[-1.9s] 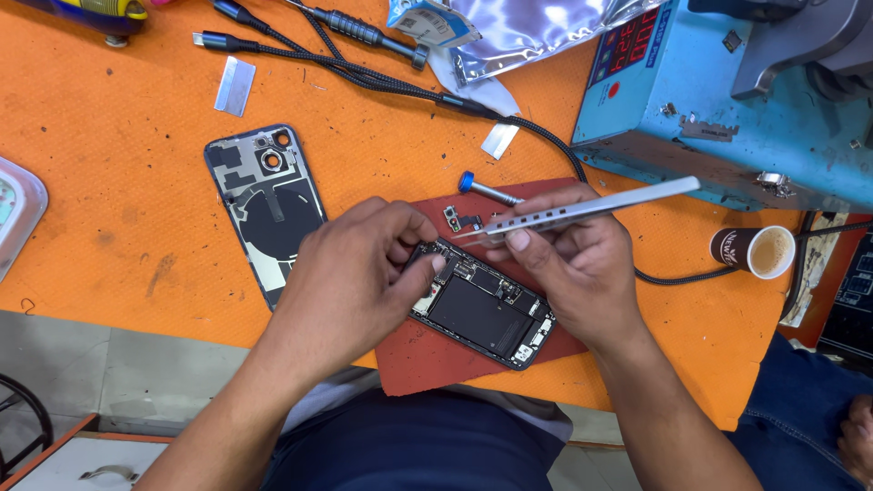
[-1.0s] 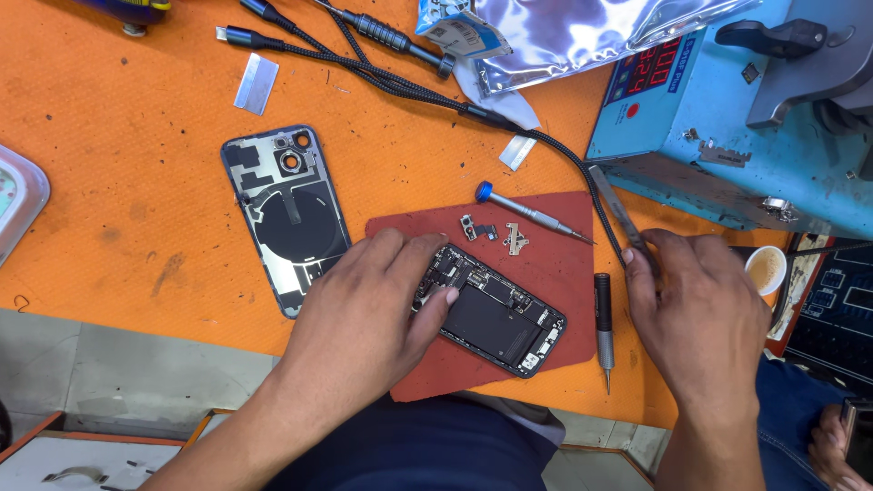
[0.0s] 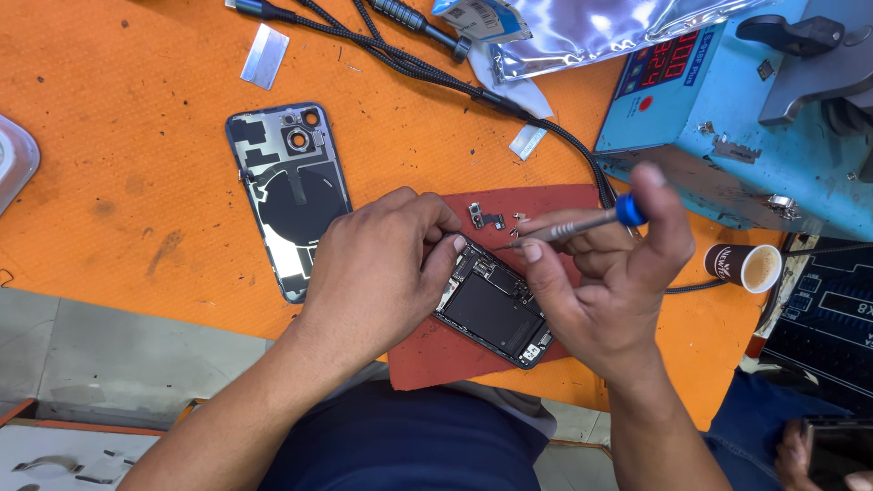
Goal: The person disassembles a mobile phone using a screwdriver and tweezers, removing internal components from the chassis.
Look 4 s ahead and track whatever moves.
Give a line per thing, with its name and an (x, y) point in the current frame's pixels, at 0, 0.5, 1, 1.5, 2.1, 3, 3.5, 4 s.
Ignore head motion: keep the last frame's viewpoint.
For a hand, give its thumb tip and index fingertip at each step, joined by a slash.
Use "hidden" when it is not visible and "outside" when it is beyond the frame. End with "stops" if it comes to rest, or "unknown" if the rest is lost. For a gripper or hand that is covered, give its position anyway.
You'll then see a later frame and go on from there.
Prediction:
silver screwdriver with blue cap: (573, 226) (535, 252) (482, 269) (499, 261) (503, 270) (564, 179) stops
dark grey knurled screwdriver: (409, 18) (409, 18) (409, 18) (409, 18) (409, 18) (409, 18) (408, 13) (530, 268)
left hand: (455, 244)/(446, 234) (457, 245)/(445, 238) (452, 247)/(439, 241) (451, 248)/(438, 241) (447, 249)/(432, 242) (377, 138)/(377, 106) outside (478, 273)/(481, 246)
right hand: (538, 247)/(662, 173) (503, 254)/(579, 224) (487, 280)/(522, 276) (493, 291)/(539, 281) (509, 300)/(511, 289) (582, 216)/(583, 191) (571, 249)/(577, 235) (528, 286)/(600, 221)

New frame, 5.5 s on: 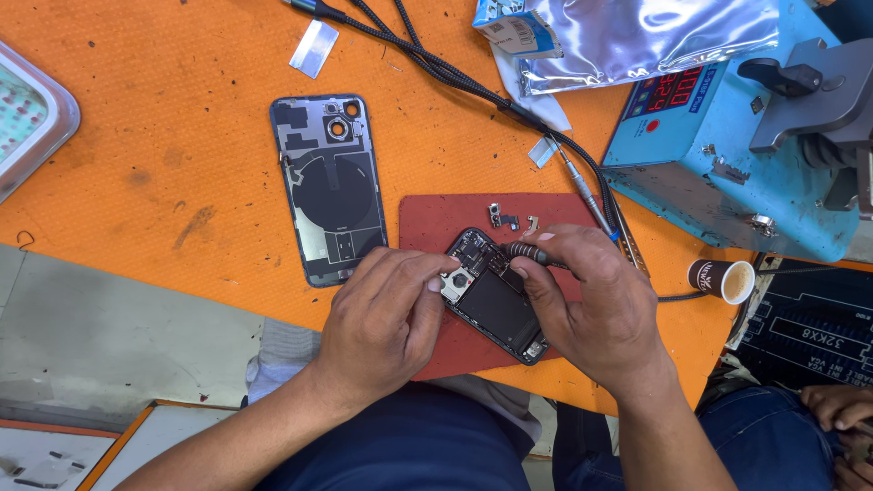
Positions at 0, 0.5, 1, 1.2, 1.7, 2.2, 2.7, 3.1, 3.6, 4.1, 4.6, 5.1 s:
metal tweezers: (625, 235) (625, 235) (625, 235) (625, 235) (625, 235) (625, 235) (625, 235) (625, 235) (625, 235) (626, 237) (627, 240) (661, 263)
dark grey knurled screwdriver: (535, 254) (527, 248) (535, 249) (532, 246) (533, 250) (583, 291) (591, 345) (636, 349) (655, 317) (636, 195) (594, 184) (594, 184)
left hand: (434, 277)/(448, 261) (433, 279)/(447, 260) (437, 280)/(451, 260) (436, 281)/(450, 261) (437, 279)/(449, 260) (465, 296)/(465, 271) (521, 350)/(529, 334) (534, 357)/(545, 336) (530, 341)/(537, 313) (493, 343)/(495, 251) (482, 344)/(493, 245) (482, 345)/(486, 243)
right hand: (516, 267)/(554, 241) (529, 272)/(556, 257) (528, 282)/(521, 252) (531, 277)/(525, 248) (525, 273)/(535, 254) (593, 301)/(605, 285) (602, 354)/(609, 337) (643, 358)/(655, 344) (664, 333)/(668, 316) (637, 218)/(655, 196) (638, 249)/(648, 234) (662, 299)/(678, 296)

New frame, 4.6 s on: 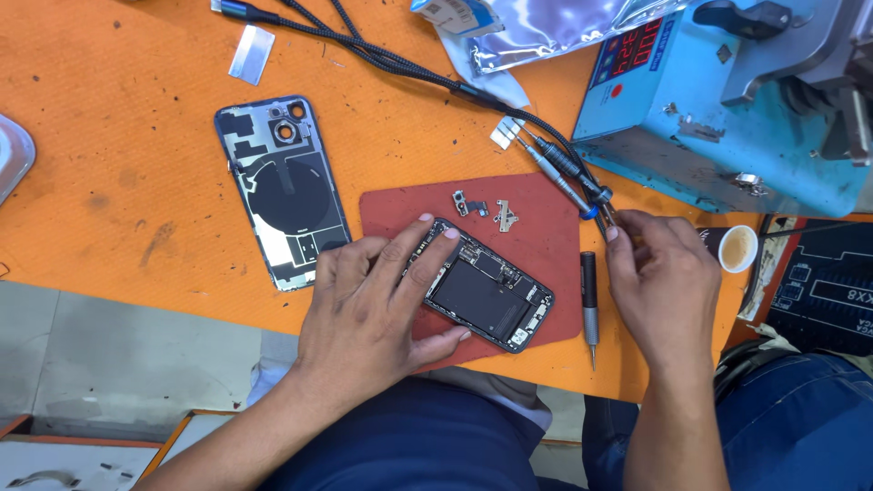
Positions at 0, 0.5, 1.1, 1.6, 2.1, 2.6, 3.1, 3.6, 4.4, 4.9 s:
metal tweezers: (608, 218) (651, 239) (651, 256) (575, 257) (558, 269) (555, 287) stops
left hand: (454, 338)/(446, 234) (455, 339)/(440, 234) (455, 323)/(435, 239) (446, 314)/(436, 237) (441, 304)/(434, 238) (439, 303)/(434, 238) (436, 299)/(437, 239) stops
right hand: (620, 226)/(629, 209) (653, 278)/(672, 273) (583, 243)/(594, 228) (504, 251)/(517, 230) (482, 255)/(495, 237) (482, 266)/(502, 250) stops

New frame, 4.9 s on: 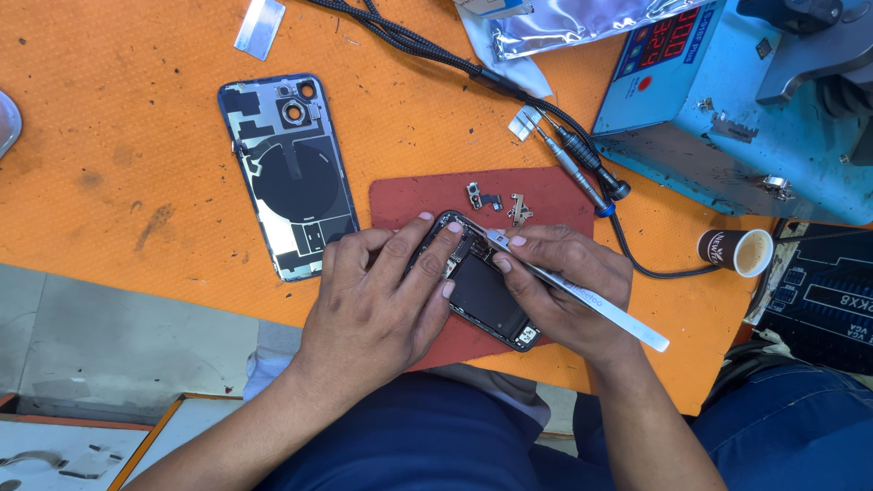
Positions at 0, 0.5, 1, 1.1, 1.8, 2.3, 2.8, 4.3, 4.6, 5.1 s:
metal tweezers: (573, 288) (577, 269) (580, 259) (584, 257) (592, 248) (615, 247) (661, 284) (637, 269) (671, 251) (674, 273)
left hand: (447, 290)/(453, 230) (446, 288)/(452, 230) (446, 287)/(452, 229) (446, 287)/(452, 229) (446, 286)/(450, 230) (446, 288)/(452, 227) (469, 339)/(455, 209) (473, 339)/(451, 206) (474, 336)/(450, 205) (470, 336)/(452, 217)
right hand: (500, 256)/(520, 247) (507, 253)/(523, 239) (512, 249)/(530, 233) (512, 249)/(530, 234) (512, 241)/(530, 226) (546, 245)/(569, 221) (606, 283)/(620, 253) (560, 269)/(562, 252) (582, 267)/(581, 248) (630, 291)/(628, 268)

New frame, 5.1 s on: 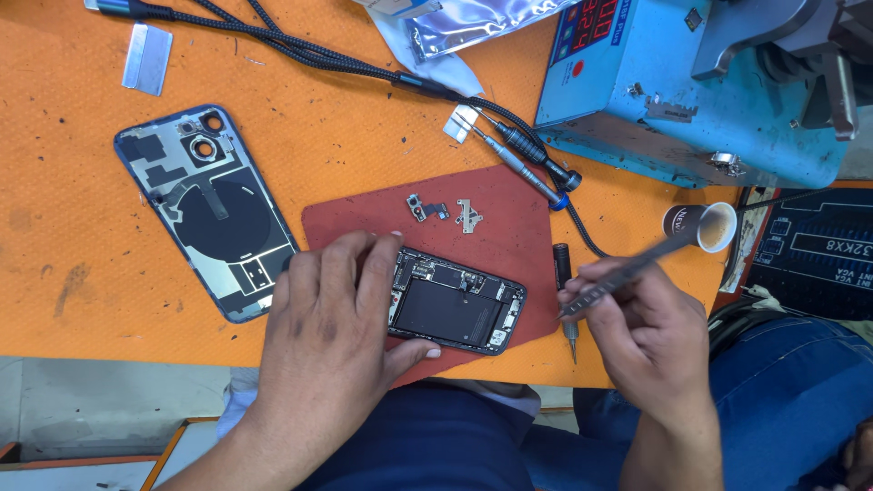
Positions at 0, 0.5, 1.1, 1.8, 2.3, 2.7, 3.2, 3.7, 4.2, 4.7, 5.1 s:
metal tweezers: (628, 273) (597, 221) stops
black and silver screwdriver: (565, 293) (565, 293) (564, 291) (581, 302) (539, 310) (520, 317) (511, 314) (513, 319) (513, 327) stops
left hand: (428, 358)/(389, 240) (454, 369)/(440, 267) (449, 364)/(432, 269) (447, 368)/(432, 274) (444, 370)/(428, 275) (444, 370)/(428, 274) (444, 373)/(426, 274) (425, 355)/(400, 271) (396, 334)/(383, 278) stops
right hand: (590, 291)/(587, 266) (604, 273)/(615, 229) (562, 317)/(582, 311) (543, 295)/(693, 285) (509, 298)/(588, 287) (506, 311)/(553, 295) (501, 319)/(551, 299) (497, 317)/(554, 301) (501, 311)/(557, 299) (504, 311)/(561, 302) (511, 309)/(574, 302)

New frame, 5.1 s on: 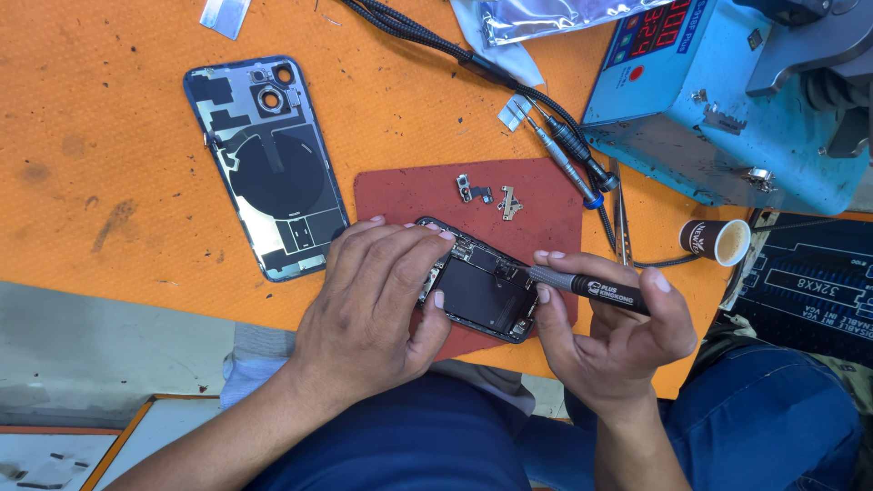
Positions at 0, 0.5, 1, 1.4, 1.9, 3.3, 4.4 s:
black and silver screwdriver: (584, 285) (645, 285) (657, 332) (669, 338) (681, 332) (644, 311) hidden
paper cup of tea: (718, 241) (718, 241) (718, 241) (718, 241) (718, 241) (741, 252) outside
left hand: (434, 297)/(441, 239) (454, 301)/(453, 247) (524, 349)/(522, 314) (528, 344)/(529, 329) (504, 335)/(522, 311) (466, 317)/(455, 285) (435, 329)/(412, 311)
right hand: (545, 287)/(632, 269) (596, 283)/(740, 266) (600, 328)/(729, 309) (609, 332)/(732, 303) (634, 330)/(766, 302) (717, 251)/(755, 250) outside

